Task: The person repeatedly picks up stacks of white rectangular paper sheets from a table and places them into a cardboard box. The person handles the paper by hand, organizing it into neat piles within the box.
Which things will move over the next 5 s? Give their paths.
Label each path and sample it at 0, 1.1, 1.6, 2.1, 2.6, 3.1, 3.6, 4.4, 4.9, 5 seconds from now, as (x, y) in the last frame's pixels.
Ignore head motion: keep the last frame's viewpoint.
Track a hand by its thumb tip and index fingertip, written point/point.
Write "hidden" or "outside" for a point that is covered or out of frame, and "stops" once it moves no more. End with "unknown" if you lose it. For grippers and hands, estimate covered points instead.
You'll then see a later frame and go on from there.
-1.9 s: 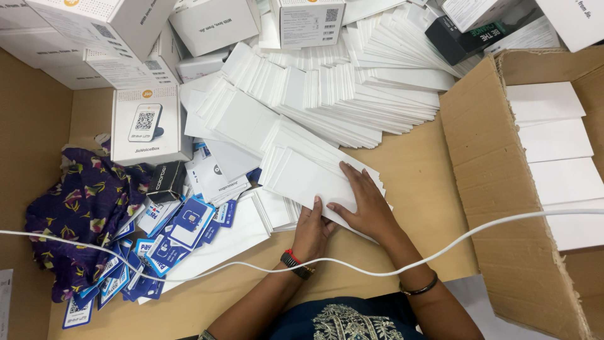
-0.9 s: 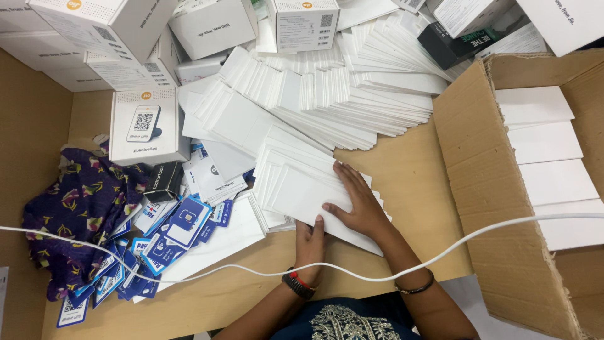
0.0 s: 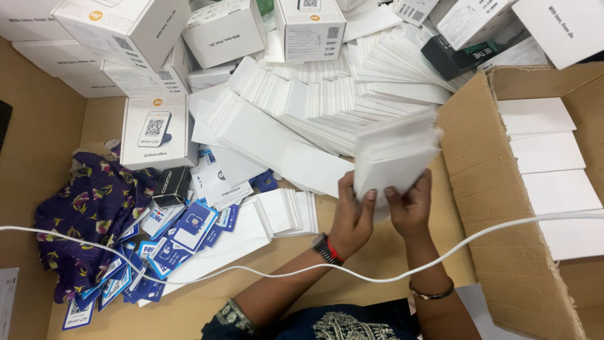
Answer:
stack of white paper sheets: (396, 161) (586, 173) (562, 175) (542, 145) stops
stack of white paper sheets: (257, 134) (257, 134) (257, 134) (257, 134) (257, 134) (257, 134) (257, 134) (283, 151) (288, 153) (281, 156)
single white paper sheet: (316, 170) (316, 170) (316, 170) (316, 170) (316, 170) (316, 170) (316, 170) (374, 185) (274, 157) (266, 160)
left hand: (373, 192)/(365, 172) (525, 157)/(545, 161) (540, 202)/(533, 189) (540, 205)/(529, 193) (540, 206)/(531, 193) (541, 207)/(530, 195) (519, 200)/(533, 173) (280, 185)/(263, 168) (265, 185)/(269, 175) (270, 186)/(270, 178)
right hand: (385, 184)/(400, 163) outside (600, 179)/(586, 185) (551, 155)/(528, 166) (524, 164)/(546, 163) (525, 178)/(533, 126) (591, 165)/outside (392, 207)/(397, 193) (284, 182)/(277, 165) (277, 186)/(271, 164)

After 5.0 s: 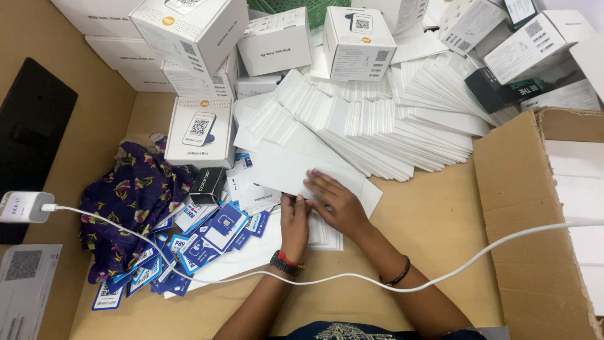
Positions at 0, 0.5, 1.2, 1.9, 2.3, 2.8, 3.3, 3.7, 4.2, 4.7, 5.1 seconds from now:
stack of white paper sheets: (321, 172) (307, 178) (306, 186) (430, 187) (445, 204) (448, 203) (459, 209) (453, 216) (460, 216) (500, 217) outside
left hand: (301, 197)/(302, 190) (302, 198)/(302, 190) (300, 198)/(290, 184) (403, 201)/(402, 186) (420, 215)/(420, 200) (429, 217)/(430, 200) (431, 220)/(430, 207) (432, 221)/(434, 210) (429, 223)/(427, 213) (461, 250)/(464, 227) outside
right hand: (310, 200)/(309, 177) (312, 204)/(323, 171) (317, 201)/(328, 170) (421, 204)/(433, 188) (431, 216)/(435, 201) (441, 222)/(448, 205) (493, 219)/(554, 197) (483, 212)/(499, 202) (490, 224)/(515, 204) (513, 247)/(503, 242) outside

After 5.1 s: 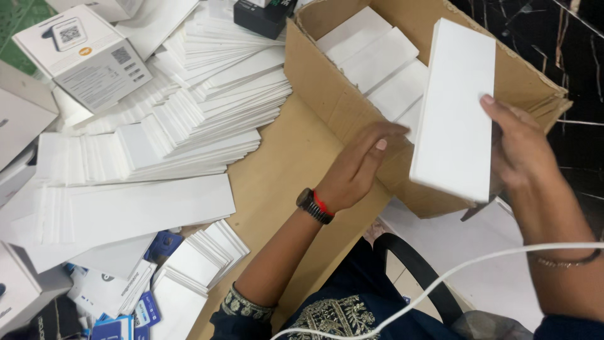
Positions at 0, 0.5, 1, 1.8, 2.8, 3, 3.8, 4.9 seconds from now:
stack of white paper sheets: (455, 110) (407, 94) (401, 87) (402, 88) (398, 84) stops
stack of white paper sheets: (151, 208) (151, 208) (151, 208) (151, 208) (151, 208) (143, 205) (145, 225) (157, 238)
left hand: (383, 153)/(397, 132) (371, 154)/(394, 125) (377, 151)/(392, 124) (378, 153)/(391, 127) (194, 228)/(169, 217) (162, 255)/(130, 250) (153, 258)/(141, 246) (149, 259)/(146, 249)
right hand: (489, 104)/(473, 109) (423, 89)/(418, 100) (406, 86)/(411, 112) (409, 83)/(434, 111) (238, 219)/(227, 205) (172, 230)/(160, 203) (160, 250)/(139, 210) (161, 252)/(133, 218)

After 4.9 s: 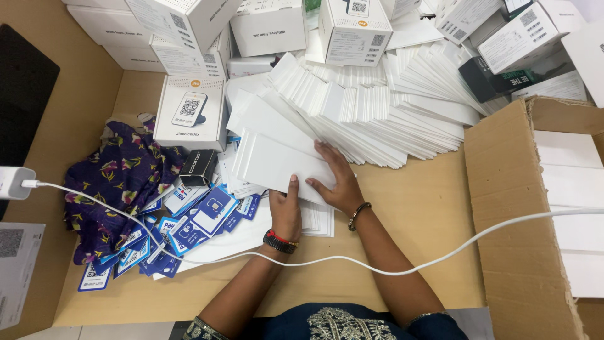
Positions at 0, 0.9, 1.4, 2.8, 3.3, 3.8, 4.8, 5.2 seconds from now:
stack of white paper sheets: (288, 168) (426, 164) (422, 172) outside (597, 281) (595, 281) (589, 267) (589, 267)
left hand: (294, 178)/(291, 170) (401, 183)/(393, 154) (393, 188)/(394, 173) (578, 261)/(580, 249) (580, 263)/(578, 251) (579, 261)/(582, 251) (502, 214)/(517, 192) (288, 163)/(269, 145)
right hand: (307, 181)/(317, 145) (415, 181)/(425, 164) (411, 189)/(417, 171) outside outside/(602, 294) (598, 289)/(595, 314) (521, 267)/(525, 229) (317, 170)/(323, 142)

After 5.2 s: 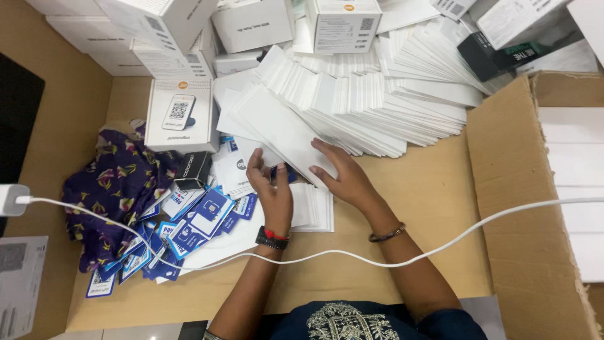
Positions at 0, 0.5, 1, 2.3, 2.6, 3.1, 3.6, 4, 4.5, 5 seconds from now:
stack of white paper sheets: (286, 135) (270, 147) (276, 150) (407, 156) (412, 157) (502, 184) outside outside outside outside
left hand: (281, 166)/(261, 149) (275, 170)/(263, 159) (281, 161)/(286, 160) (381, 176)/(376, 163) (384, 178)/(382, 165) (455, 208)/(457, 184) (594, 273)/outside (571, 265)/outside (575, 267)/outside (569, 265)/(603, 258)
right hand: (312, 170)/(316, 141) (290, 184)/(288, 142) (287, 180)/(297, 131) (397, 175)/(400, 156) (405, 175)/(407, 156) (505, 208)/(499, 199) outside outside outside (594, 221)/outside

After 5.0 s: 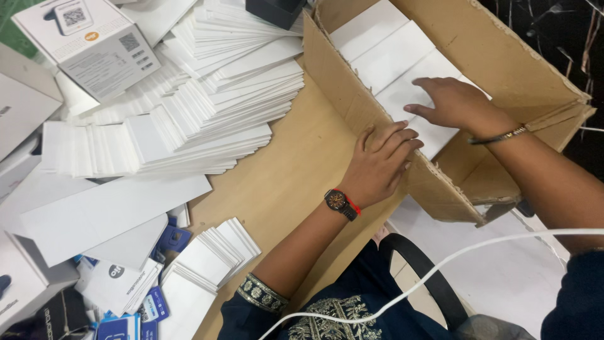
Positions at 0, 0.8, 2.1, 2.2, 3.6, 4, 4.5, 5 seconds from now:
stack of white paper sheets: (444, 118) (403, 141) stops
thin bunch of white paper sheets: hidden hidden hidden hidden (199, 161) (206, 160) (235, 176) (242, 181)
bunch of white paper sheets: hidden (203, 124) (203, 124) (203, 124) (237, 99) (237, 104) (230, 109) (221, 126)
left hand: (405, 163)/(418, 145) (319, 196)/(334, 159) (133, 218)/(149, 192) (143, 212)/(159, 187) (217, 171)/(227, 160) (216, 172)/(228, 160) (226, 178)/(229, 174) (226, 178)/(236, 176)
right hand: (406, 109)/(416, 81) (350, 107)/(344, 66) (140, 187)/(119, 137) (152, 178)/(132, 124) (232, 127)/(233, 82) (256, 119)/(235, 102) (246, 124)/(246, 97) (235, 133)/(238, 108)

